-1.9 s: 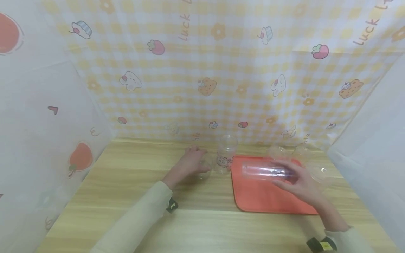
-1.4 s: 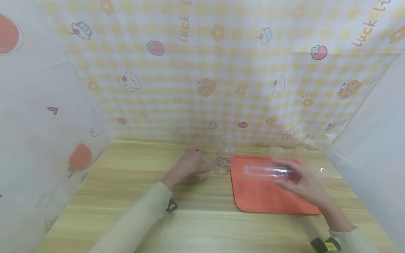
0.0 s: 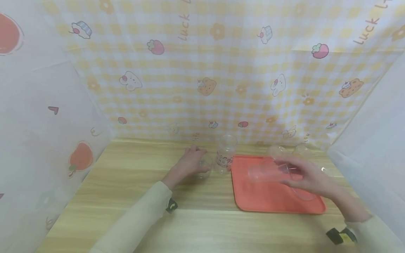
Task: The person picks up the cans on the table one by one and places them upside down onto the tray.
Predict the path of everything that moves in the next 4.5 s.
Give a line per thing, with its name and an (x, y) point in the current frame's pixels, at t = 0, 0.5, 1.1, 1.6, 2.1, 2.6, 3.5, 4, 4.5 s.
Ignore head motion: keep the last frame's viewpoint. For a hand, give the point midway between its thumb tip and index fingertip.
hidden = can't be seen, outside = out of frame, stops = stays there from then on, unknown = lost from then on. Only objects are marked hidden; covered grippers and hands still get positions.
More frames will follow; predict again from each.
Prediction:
tall clear plastic can: (271, 173) (273, 176) (277, 179) (282, 180) stops
right hand: (276, 174) (278, 175) (280, 176) (283, 180) (284, 182) (285, 185) (283, 183) (283, 177) (284, 172)

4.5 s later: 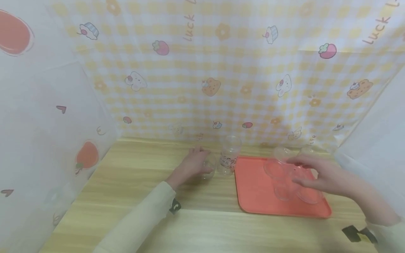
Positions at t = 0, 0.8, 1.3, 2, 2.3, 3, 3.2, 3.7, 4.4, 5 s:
short clear plastic can: (206, 167) (202, 168) (195, 169) (188, 169) (186, 169) (186, 170) (188, 170) (194, 170) (200, 170) (206, 170)
left hand: (209, 162) (204, 160) (197, 160) (190, 162) (188, 163) (187, 165) (189, 165) (193, 166) (197, 166) (200, 165)
right hand: (289, 174) (293, 174) (295, 175) (296, 177) (294, 176) (285, 174) (283, 174) (279, 172) (271, 172) (266, 172)

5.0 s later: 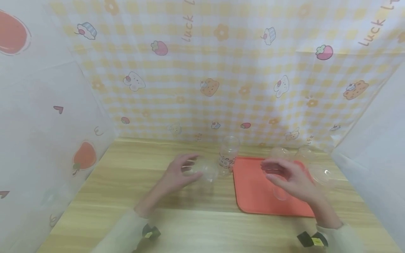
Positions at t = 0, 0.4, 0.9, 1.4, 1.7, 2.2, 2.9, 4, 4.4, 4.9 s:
short clear plastic can: (204, 170) (208, 170) (211, 170) (214, 172) (216, 172) (219, 172) (224, 172) (228, 172) stops
left hand: (199, 166) (202, 166) (204, 166) (207, 167) (208, 168) (210, 168) (215, 169) (218, 167) stops
right hand: (264, 172) (260, 172) (255, 172) (250, 172) (249, 173) (247, 171) (242, 172) (233, 175) stops

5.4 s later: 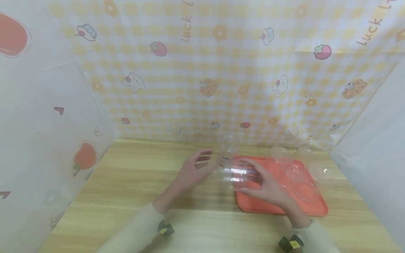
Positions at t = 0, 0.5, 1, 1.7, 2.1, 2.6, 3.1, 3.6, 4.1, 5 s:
short clear plastic can: (235, 175) (242, 176) (248, 179) (250, 181) (251, 180) (252, 177) (252, 173) (250, 170) (246, 168) (244, 166)
left hand: (211, 159) (213, 152) (221, 143) (235, 140) stops
right hand: (238, 176) (247, 175) (252, 180) (251, 182) (250, 180) (250, 177) (248, 172) (247, 170) (243, 168) (240, 166)

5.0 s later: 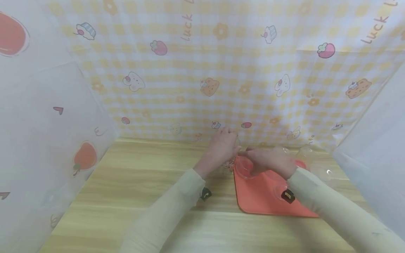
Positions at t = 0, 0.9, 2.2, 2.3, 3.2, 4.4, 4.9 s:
clear can with patterned label: (228, 155) (228, 154) (221, 151) (220, 151) (205, 150) (177, 156) (170, 161)
left hand: (237, 143) (237, 144) (227, 135) (226, 134) (209, 130) (168, 137) (156, 143)
right hand: (241, 167) (239, 166) (252, 162) (254, 163) (270, 164) (288, 166) (294, 170)

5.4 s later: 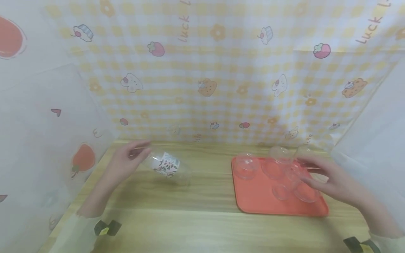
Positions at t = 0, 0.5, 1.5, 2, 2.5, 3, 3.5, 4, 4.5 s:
clear can with patterned label: (165, 164) (165, 165) (173, 169) (176, 169) (178, 169) (181, 168) (186, 168) (190, 168) (194, 166)
left hand: (147, 146) (146, 149) (154, 152) (156, 152) (158, 152) (160, 152) (166, 151) (170, 152) (173, 151)
right hand: (297, 171) (299, 174) (296, 177) (292, 176) (287, 175) (280, 174) (274, 174) (264, 175) (254, 174)

